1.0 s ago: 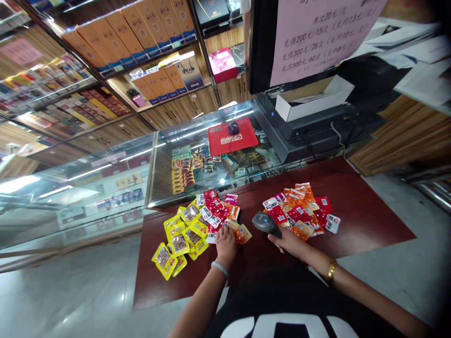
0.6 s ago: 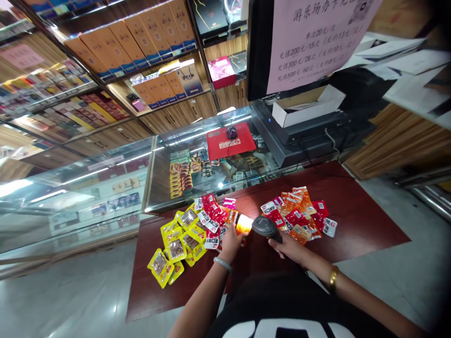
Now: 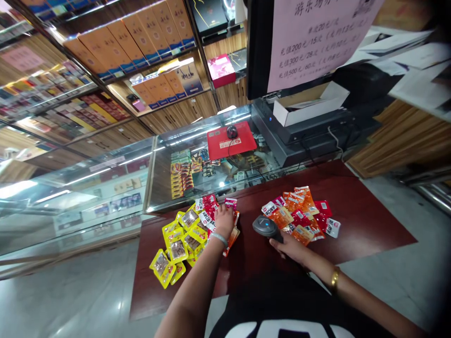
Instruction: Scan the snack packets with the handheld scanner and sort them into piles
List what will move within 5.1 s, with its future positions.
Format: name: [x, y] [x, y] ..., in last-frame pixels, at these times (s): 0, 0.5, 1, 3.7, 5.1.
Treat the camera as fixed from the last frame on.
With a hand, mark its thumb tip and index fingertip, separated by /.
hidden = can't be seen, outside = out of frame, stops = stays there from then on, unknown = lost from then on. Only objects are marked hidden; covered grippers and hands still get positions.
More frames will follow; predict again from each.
handheld barcode scanner: [266, 228] [268, 227] [267, 226] [287, 229] [280, 231]
orange snack packet: [233, 216] [236, 212] [244, 209] [270, 191] [270, 191]
pink snack packet: [230, 203] hidden hidden [259, 205] [277, 194]
left hand: [231, 214]/[234, 210] [237, 208]/[235, 207] [244, 204]/[244, 207] [260, 208]/[258, 212] [249, 236]/[241, 222]
right hand: [269, 240]/[269, 239] [270, 237]/[271, 236] [270, 237]/[270, 236] [288, 242]/[289, 243] [281, 241]/[284, 243]

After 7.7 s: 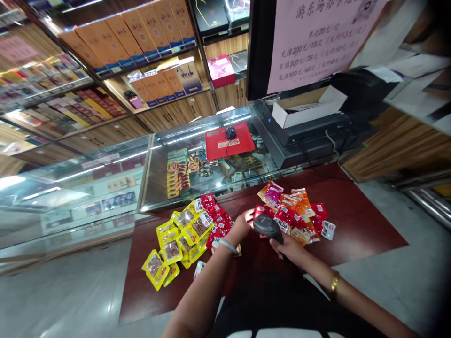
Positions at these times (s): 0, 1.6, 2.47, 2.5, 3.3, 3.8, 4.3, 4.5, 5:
handheld barcode scanner: [267, 226] [266, 231] [264, 231] [264, 230] [258, 236] stops
red snack packet: hidden hidden [241, 219] [242, 220] [259, 196] stops
orange snack packet: hidden hidden hidden hidden [229, 247] [229, 240] [241, 224] [248, 215] [248, 215]
orange snack packet: hidden hidden hidden hidden hidden [236, 245] [236, 245] [236, 245] [236, 232]
right hand: [269, 239]/[268, 237] [269, 243]/[267, 238] [266, 243]/[265, 237] [266, 242]/[265, 237] [259, 249]/[262, 247] [260, 253]/[260, 246] [262, 249]/[261, 243] stops

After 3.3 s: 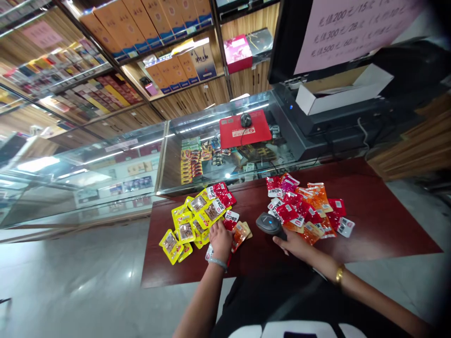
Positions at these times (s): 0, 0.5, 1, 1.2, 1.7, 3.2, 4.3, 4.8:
handheld barcode scanner: [270, 225] [270, 227] [272, 224] [272, 225] [270, 226] [271, 226] [255, 237] [265, 219]
orange snack packet: [240, 233] [240, 227] [255, 212] [263, 203] [263, 203] [263, 203] hidden hidden
orange snack packet: hidden [247, 232] [247, 232] [247, 232] [248, 220] hidden hidden hidden
red snack packet: [230, 221] [230, 221] [230, 221] [230, 221] [230, 221] hidden [260, 203] hidden
red snack packet: [210, 253] [210, 253] [210, 253] [210, 253] [210, 253] [210, 253] [227, 241] [246, 216]
left hand: [232, 230]/[222, 221] [238, 238]/[232, 236] unknown
right hand: [271, 237]/[273, 235] [272, 241]/[271, 235] [274, 237]/[272, 232] [274, 237]/[273, 233] [272, 237]/[272, 233] [273, 238]/[271, 232] [258, 252]/[257, 244] [266, 231]/[268, 230]

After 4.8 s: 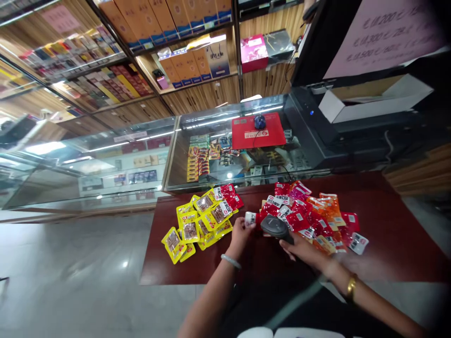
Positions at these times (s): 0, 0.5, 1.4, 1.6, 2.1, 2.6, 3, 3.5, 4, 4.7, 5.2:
handheld barcode scanner: [276, 227] [275, 222] [277, 220] [282, 218] [279, 224] [283, 220] [284, 222] [285, 224] [286, 220] [278, 228] [278, 227]
red snack packet: [230, 195] [230, 195] [255, 213] [267, 210] [278, 236] [278, 236] [278, 236] [278, 236] [278, 236] hidden hidden
red snack packet: hidden hidden hidden [238, 215] [252, 212] [269, 213] hidden hidden hidden hidden hidden
orange snack packet: hidden hidden [237, 194] [237, 194] [237, 194] [237, 194] [242, 196] [250, 200] [258, 204] [296, 198] [296, 198]
yellow snack packet: [219, 214] [219, 214] [219, 214] [219, 214] [219, 214] [219, 214] [219, 214] [219, 214] [219, 214] [219, 214] [249, 217]
left hand: [251, 222]/[244, 221] [228, 194]/[218, 187] [254, 217]/[252, 209] [261, 215]/[261, 204] [250, 221]/[245, 216] [266, 213]/[261, 208] [237, 199]/[230, 197] [246, 202]/[240, 194] [259, 208]/[252, 204] [220, 220]/[214, 212] [244, 217]/[239, 215]
right hand: [277, 240]/[278, 239] [277, 233]/[277, 232] [279, 231]/[278, 232] [283, 230]/[283, 233] [282, 235]/[281, 235] [286, 232]/[284, 233] [287, 234]/[285, 234] [288, 234]/[286, 235] [290, 231]/[289, 234] [280, 240]/[280, 241] [282, 240]/[279, 237]

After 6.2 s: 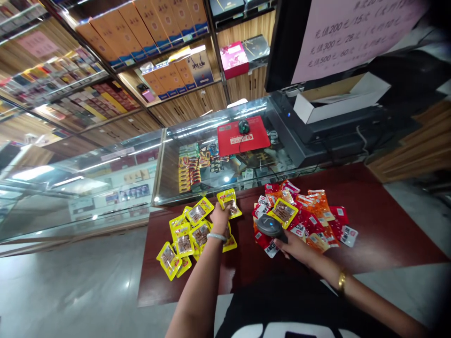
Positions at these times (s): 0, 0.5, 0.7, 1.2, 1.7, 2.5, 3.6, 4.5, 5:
handheld barcode scanner: [270, 227] [270, 229] [272, 229] [271, 235] [277, 232] [244, 252] [239, 240] [238, 228] [235, 232]
yellow snack packet: [228, 203] [249, 204] [257, 204] [269, 193] stops
yellow snack packet: [230, 241] [230, 241] [230, 241] [236, 237] [248, 229] [277, 209] stops
yellow snack packet: [202, 235] [202, 235] [202, 235] [202, 235] [202, 235] [208, 245] hidden [236, 214] [236, 214]
yellow snack packet: [199, 211] [199, 211] [199, 211] [199, 211] [199, 211] [199, 211] [199, 211] [201, 210] [225, 211]
right hand: [273, 240]/[273, 239] [273, 242]/[271, 238] [275, 243]/[273, 238] [275, 249]/[275, 246] [280, 247]/[280, 246] [248, 269]/[250, 262] [237, 253]/[245, 252] [237, 240]/[243, 240] [233, 247]/[239, 241]

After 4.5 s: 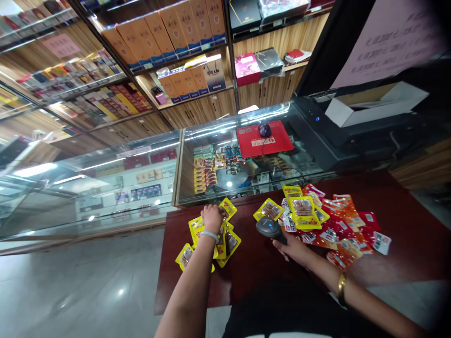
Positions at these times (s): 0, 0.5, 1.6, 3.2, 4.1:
handheld barcode scanner: [269, 228] [268, 233] [269, 241] [263, 240] [265, 240]
yellow snack packet: [225, 209] [258, 210] [268, 218] stops
yellow snack packet: hidden hidden [222, 240] [280, 209] [280, 209]
left hand: [223, 213]/[219, 211] [253, 208]/[252, 208] [223, 240]/[220, 241] unknown
right hand: [272, 240]/[274, 241] [271, 247]/[271, 242] [271, 256]/[273, 251] [267, 255]/[266, 247] [269, 256]/[269, 249]

